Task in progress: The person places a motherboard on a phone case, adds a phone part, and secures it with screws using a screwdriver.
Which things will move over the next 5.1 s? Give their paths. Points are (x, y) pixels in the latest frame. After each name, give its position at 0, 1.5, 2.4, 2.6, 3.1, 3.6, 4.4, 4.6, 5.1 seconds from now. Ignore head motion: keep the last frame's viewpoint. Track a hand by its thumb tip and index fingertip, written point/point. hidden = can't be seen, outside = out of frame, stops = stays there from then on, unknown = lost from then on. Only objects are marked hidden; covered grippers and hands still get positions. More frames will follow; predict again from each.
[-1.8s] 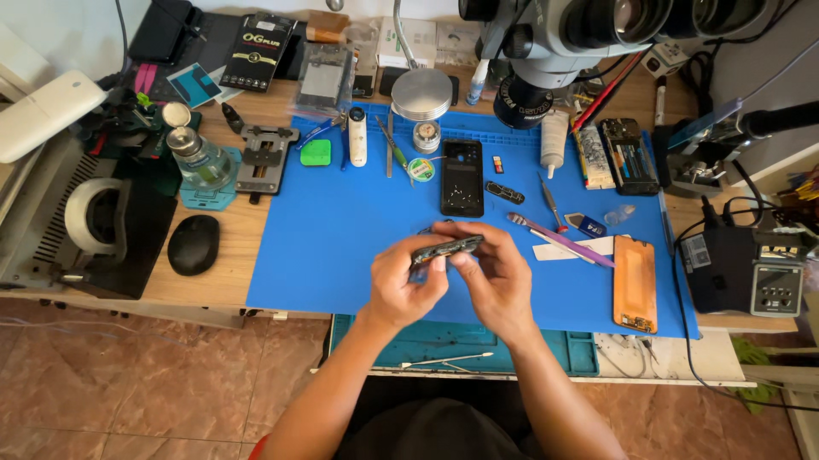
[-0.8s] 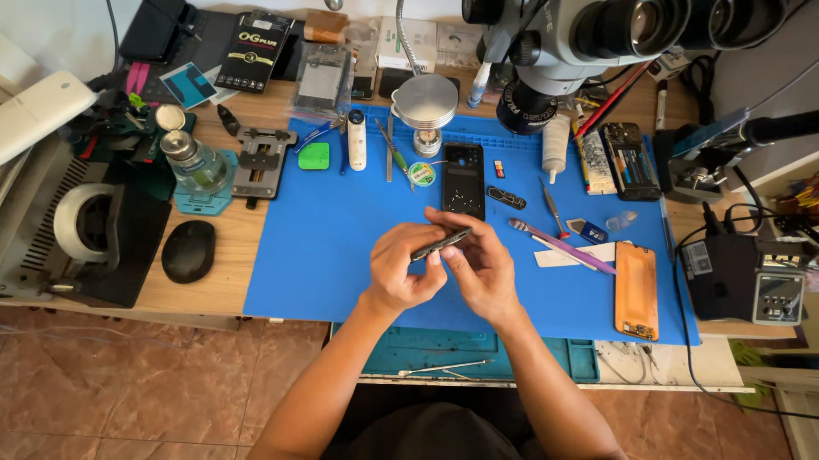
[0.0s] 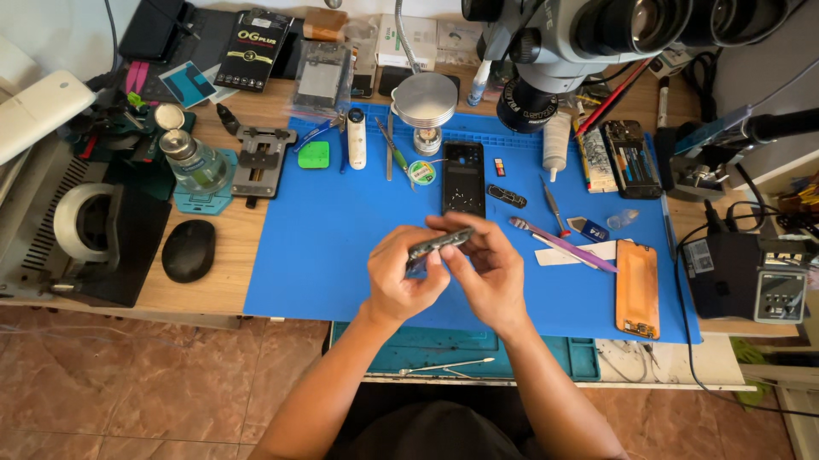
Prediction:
opened smartphone with OG Plus screen film: (440, 245) (451, 251) (452, 250) (451, 250) (446, 260) (426, 264) (417, 257) (412, 251) (427, 249)
left hand: (437, 245)/(443, 239) (425, 246)/(427, 235) (426, 249)/(429, 233) (424, 250)/(427, 233) (432, 250)/(432, 220) (435, 247)/(436, 205) (421, 233)/(431, 207) (409, 231)/(421, 201) (423, 258)/(411, 251)
right hand: (444, 248)/(447, 217) (460, 257)/(463, 237) (459, 257)/(465, 238) (460, 258)/(464, 239) (451, 257)/(448, 250) (443, 245)/(433, 231) (456, 250)/(451, 228) (433, 267)/(428, 251) (445, 260)/(450, 230)

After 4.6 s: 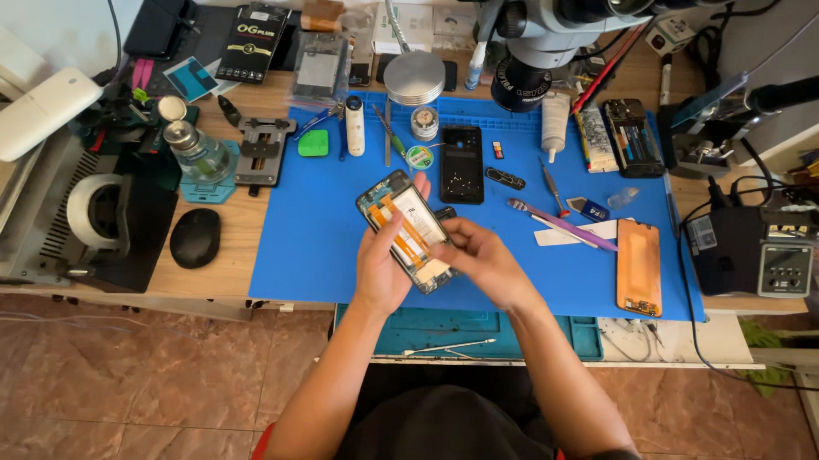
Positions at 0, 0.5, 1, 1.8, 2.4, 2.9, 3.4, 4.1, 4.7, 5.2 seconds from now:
opened smartphone with OG Plus screen film: (408, 231) (424, 230) (432, 225) (396, 219) (394, 225) (391, 235) (393, 238) (410, 242) (434, 244) (435, 240)
blue RF4 pry tool: (589, 208) (589, 208) (589, 208) (589, 208) (585, 208) (546, 232) (519, 235) (474, 236) (476, 229) (480, 226)
left hand: (404, 210)/(416, 181) (420, 239)/(409, 232) (425, 242)/(443, 236) (388, 207)/(392, 190) (385, 212)/(403, 192) (376, 222)/(409, 192) (375, 228)/(413, 194) (398, 233)/(431, 197) (438, 242)/(440, 200) (451, 241)/(436, 194)
right hand: (430, 247)/(426, 232) (441, 239)/(446, 209) (448, 222)/(439, 241) (449, 231)/(445, 219) (588, 215)/(592, 204) (525, 231)/(532, 218) (508, 244)/(519, 257) (451, 248)/(450, 244) (455, 239)/(452, 240) (460, 232)/(458, 235)

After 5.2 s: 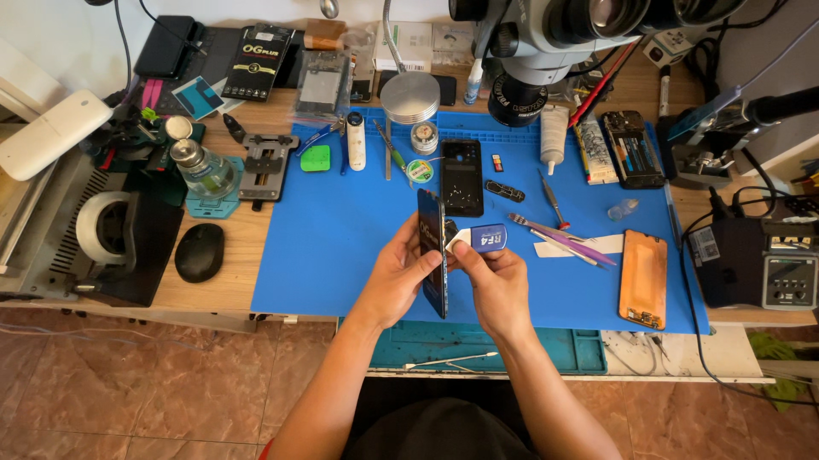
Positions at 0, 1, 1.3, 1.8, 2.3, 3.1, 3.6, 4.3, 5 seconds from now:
opened smartphone with OG Plus screen film: (433, 253) (433, 251) (434, 251) (434, 252) (435, 251) (432, 250) (430, 250) (411, 218) (371, 187)
blue RF4 pry tool: (477, 239) (479, 238) (480, 238) (480, 239) (481, 239) (478, 237) (478, 237) (505, 240) (529, 242)
left hand: (448, 254)/(434, 207) (452, 254)/(432, 204) (451, 255)/(430, 203) (450, 255)/(429, 203) (453, 255)/(430, 203) (451, 253)/(426, 200) (449, 253)/(423, 202) (405, 226)/(382, 183) (384, 199)/(389, 200)
right hand: (458, 245)/(455, 248) (456, 244)/(458, 249) (458, 243)/(458, 249) (457, 243)/(458, 250) (459, 243)/(460, 248) (456, 242)/(459, 247) (455, 242)/(457, 246) (499, 232)/(506, 227) (459, 211)/(454, 206)

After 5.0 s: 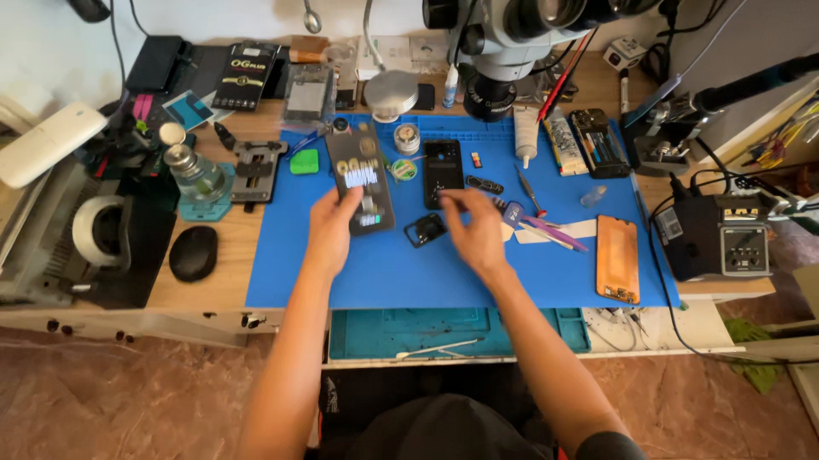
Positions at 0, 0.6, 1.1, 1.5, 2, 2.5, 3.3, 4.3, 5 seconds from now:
opened smartphone with OG Plus screen film: (360, 176) (363, 178) (360, 179) (365, 181) (367, 182) (365, 183) (314, 155) (282, 158) (262, 183)
blue RF4 pry tool: (511, 218) (511, 218) (511, 218) (511, 218) (511, 218) (529, 205) (556, 202) stops
black square motherboard cover: (425, 230) (426, 230) (424, 224) (448, 179) stops
left hand: (372, 186)/(377, 188) (365, 185)/(369, 181) (361, 184)/(365, 178) (366, 184)/(370, 182) (370, 185)/(373, 182) (369, 185)/(373, 181) (314, 158)/(320, 157) (283, 169)/(284, 155) (258, 193)/(266, 183)
right hand: (443, 199)/(438, 194) (411, 242)/(435, 213) (419, 243)/(428, 209) (443, 179)/(452, 162) (501, 174)/(510, 178) (523, 204)/(533, 195) (359, 349)/(347, 306) (363, 363)/(347, 357) (252, 114)/(222, 77)

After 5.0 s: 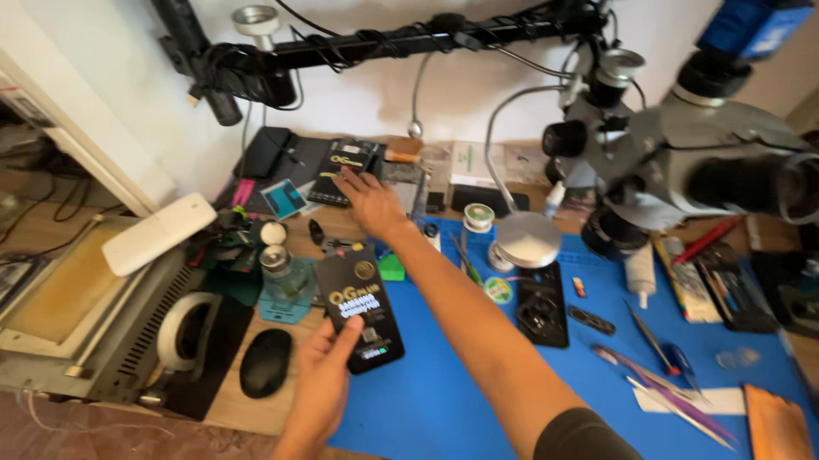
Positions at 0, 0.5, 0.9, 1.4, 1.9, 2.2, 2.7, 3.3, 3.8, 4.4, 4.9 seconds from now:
opened smartphone with OG Plus screen film: (360, 309) (373, 308) (393, 316) (562, 422) (586, 424) (557, 434) (560, 434) (530, 424) (527, 423) (521, 424) (520, 422)
narrow black speaker module: (591, 319) (591, 319) (591, 319) (591, 319) (591, 319) (591, 319) (591, 319) (620, 345) (617, 426) (619, 430) (617, 436)
black OG Plus box: (342, 171) (385, 175) (528, 414) (519, 433) outside outside stops
left hand: (355, 321)/(363, 307) (372, 323)/(374, 303) (397, 332)/(402, 323) (575, 447)/(580, 448) outside/(509, 374) outside/(491, 357) outside/(541, 370) (500, 453)/(526, 361) (511, 459)/(521, 378) outside/(560, 397) (552, 458)/(562, 399)
right hand: (352, 212)/(335, 176) (399, 194)/(397, 181) (576, 382)/(558, 357) (565, 452)/(565, 416) (607, 440)/(614, 437) (573, 446)/(576, 449) outside/(567, 437) (626, 357)/(632, 349) (618, 444)/(619, 411) (630, 439)/(604, 428) (606, 454)/(611, 417)

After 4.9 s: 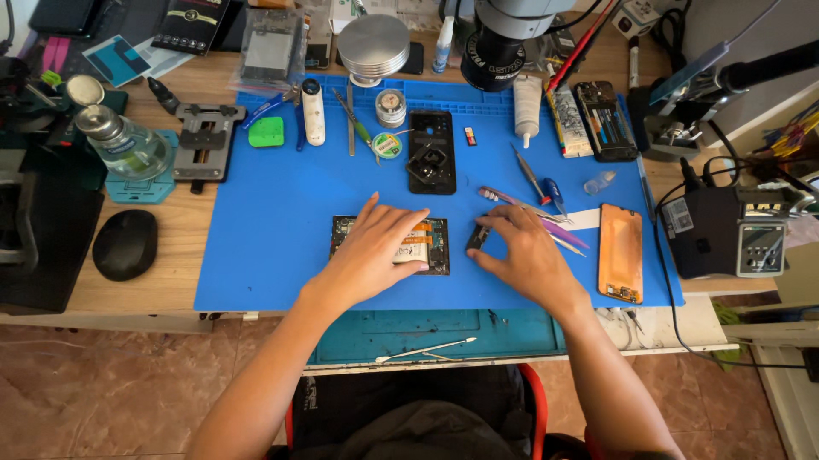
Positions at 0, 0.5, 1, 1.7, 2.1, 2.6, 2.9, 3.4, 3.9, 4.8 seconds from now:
narrow black speaker module: (479, 236) (438, 244) stops
left hand: (422, 266)/(428, 214) (422, 268)/(423, 214) (421, 266)/(422, 218) (427, 268)/(428, 244) (438, 267)/(428, 246) (442, 265)/(428, 244) (441, 262)/(427, 242) (443, 262)/(431, 243) (432, 204)/(422, 214) (424, 159)/(427, 159)
right hand: (471, 254)/(475, 223) (439, 269)/(437, 229) (436, 266)/(432, 233) (442, 270)/(444, 245) (444, 274)/(443, 264) (451, 229)/(445, 227) (437, 219)/(441, 215) (430, 220)/(436, 218) (456, 174)/(456, 168) (431, 164)/(433, 158)

